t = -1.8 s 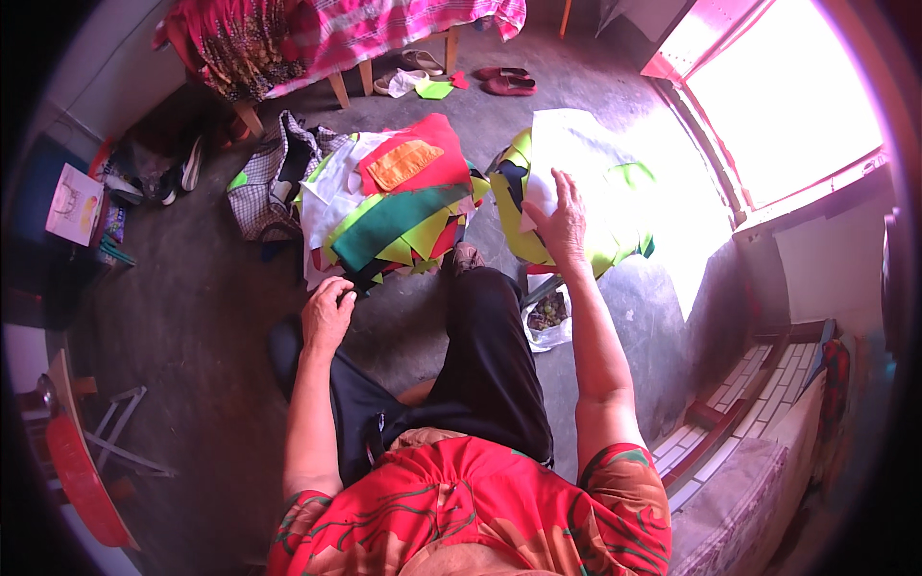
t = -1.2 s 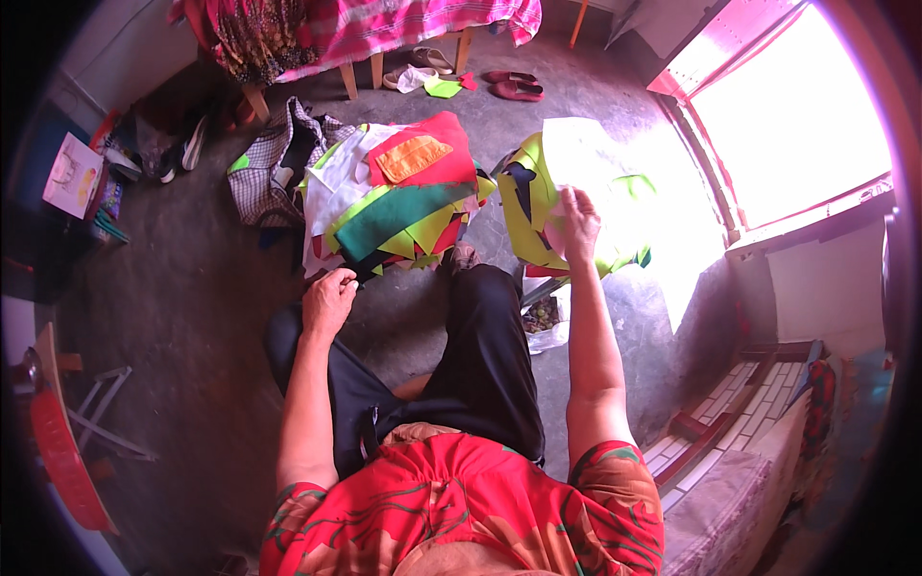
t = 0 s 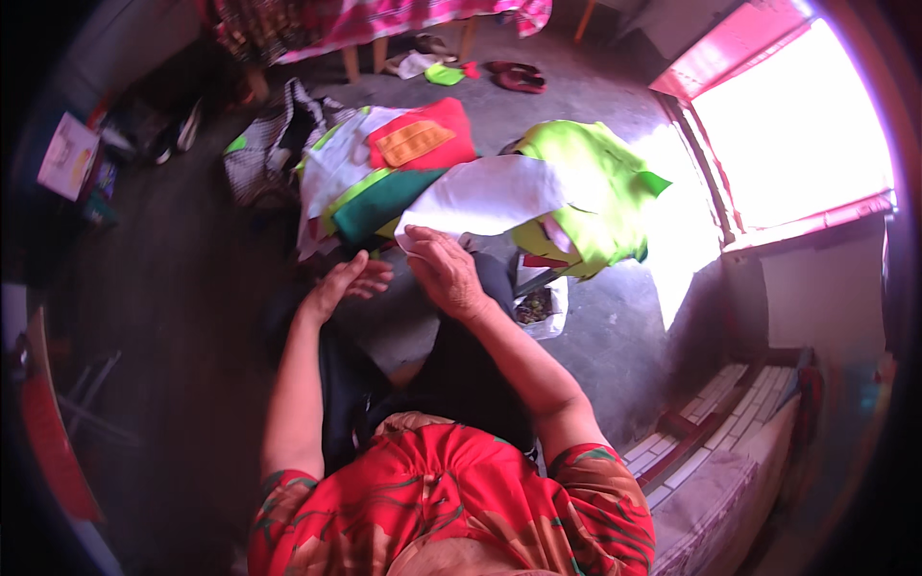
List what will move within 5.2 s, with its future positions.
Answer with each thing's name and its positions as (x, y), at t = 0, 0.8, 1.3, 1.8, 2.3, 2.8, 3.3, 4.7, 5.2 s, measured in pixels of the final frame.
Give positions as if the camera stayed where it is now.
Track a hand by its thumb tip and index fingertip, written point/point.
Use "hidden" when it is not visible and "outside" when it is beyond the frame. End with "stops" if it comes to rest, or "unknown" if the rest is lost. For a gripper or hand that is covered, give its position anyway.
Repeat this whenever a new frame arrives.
white fabric piece: (487, 194) (351, 264) (363, 258) (442, 144) (384, 207) (387, 207) (385, 233) (412, 263) (399, 200)
left hand: (363, 254)/(388, 270) (344, 250)/(348, 244) (329, 235)/(343, 222) (401, 134)/(416, 120) (346, 223)/(348, 218) (355, 223)/(357, 210) (342, 236)/(358, 217) (359, 270)/(369, 278) (311, 204)/(332, 203)
right hand: (416, 261)/(417, 247) (390, 322)/(391, 308) (402, 323)/(399, 307) (400, 317)/(399, 301) (401, 314)/(398, 298) (414, 248)/(406, 256) (451, 204)/(422, 198) (538, 195)/(567, 175) (461, 156)/(498, 138)

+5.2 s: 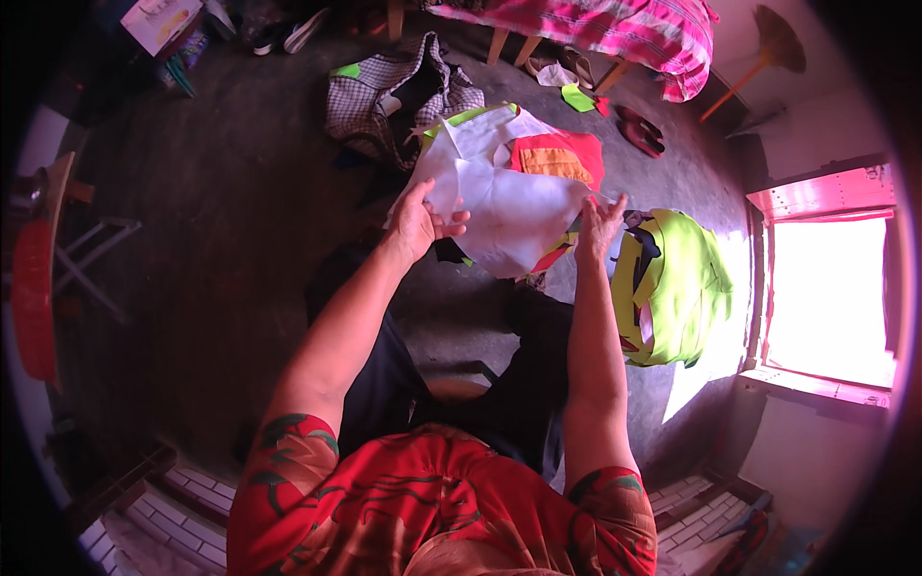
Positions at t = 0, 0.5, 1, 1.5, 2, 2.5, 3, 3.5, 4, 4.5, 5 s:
neon green fabric piece: (683, 281) (683, 281) (683, 281) (683, 281) (683, 281) (683, 281) (683, 281) (683, 281) (683, 281) (675, 279) (712, 263)
left hand: (430, 179)/(449, 187) (436, 176)/(441, 183) (445, 179)/(451, 185) (451, 186)/(457, 192) stops
right hand: (588, 199)/(625, 197) (571, 209)/(601, 193) (585, 204)/(606, 200) (610, 202)/(608, 201) (602, 207)/(629, 200) (577, 203)/(587, 196) (571, 207)/(595, 182) (657, 258)/(679, 247) (670, 259)/(672, 252) (669, 263)/(673, 260) (733, 282)/(728, 278)

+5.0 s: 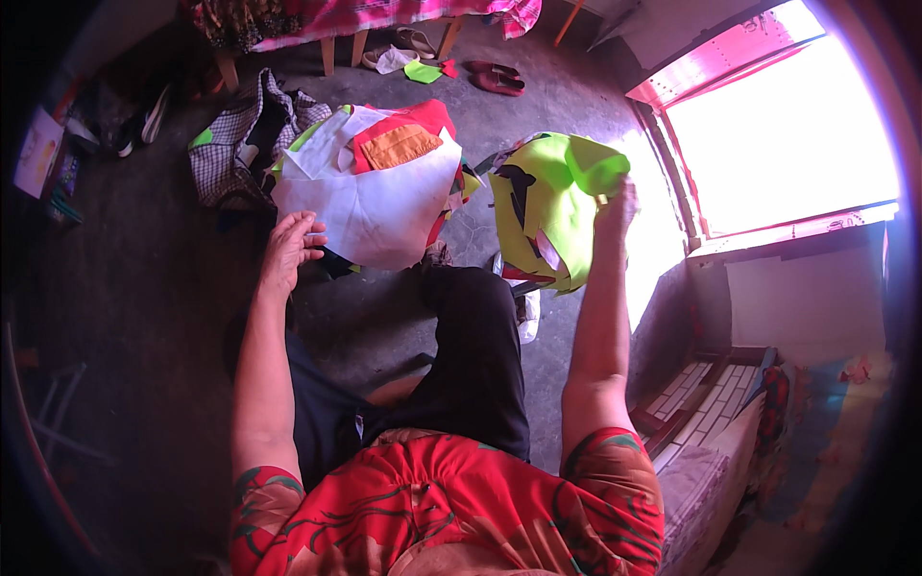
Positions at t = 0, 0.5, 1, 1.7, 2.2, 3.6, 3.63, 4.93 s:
neon green fabric piece: (595, 167) (568, 189) (560, 166) (487, 203) (354, 216) (325, 164) (327, 165) (323, 158)
neon green fabric piece: hidden hidden hidden hidden hidden (341, 260) (344, 258) (366, 217)
left hand: (309, 215)/(313, 218) (312, 217)/(315, 218) (313, 216)/(317, 219) (329, 216)/(336, 220) (316, 206)/(322, 200) (291, 161)/(283, 154) (292, 167)/(282, 159) (347, 203)/(351, 182)
right hand: (624, 175)/(618, 174) (579, 188)/(572, 179) (540, 178)/(546, 177) (524, 176)/(500, 166) (400, 203)/(382, 203) (341, 244)/(335, 240) (341, 245)/(335, 241) (406, 179)/(374, 173)

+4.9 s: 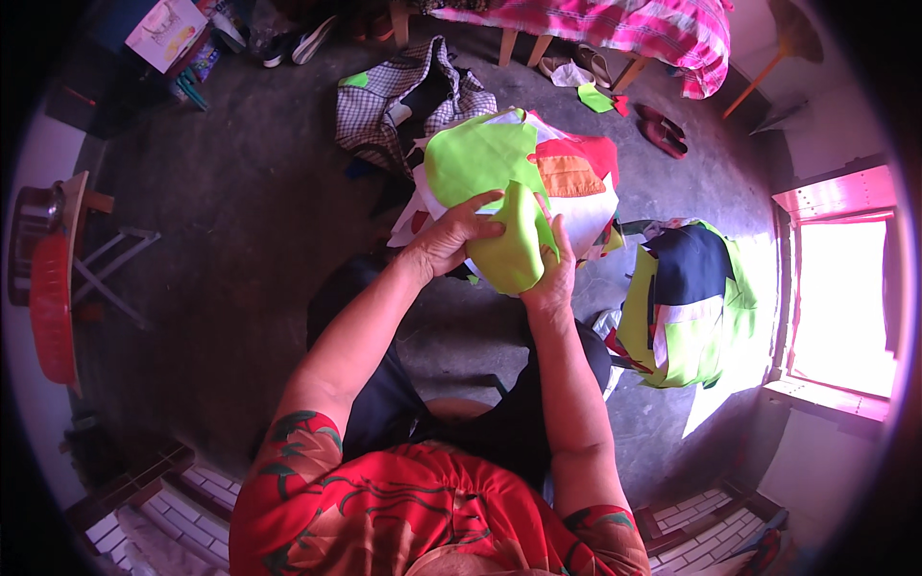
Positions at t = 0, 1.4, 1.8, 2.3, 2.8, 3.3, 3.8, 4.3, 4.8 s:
neon green fabric piece: (511, 242) (530, 188) (571, 150) (565, 167) stops
neon green fabric scraps: (739, 300) (739, 300) (739, 300) (739, 300) (739, 300) (739, 300) (739, 300) (739, 312) (762, 369)
left hand: (498, 218)/(507, 195) (474, 188)/(466, 165) (472, 180)/(473, 169) (471, 179)/(474, 173) (466, 179)/(471, 174) (455, 177)/(462, 172) (463, 184)/(469, 179) stops
right hand: (564, 219)/(534, 197) (548, 188)/(592, 157) (585, 163)/(632, 155) (593, 190)/(624, 159) (543, 220)/(563, 187) (673, 317)/(701, 299) (708, 325)/(736, 329) (727, 329)/(726, 336) (775, 377)/(775, 365)

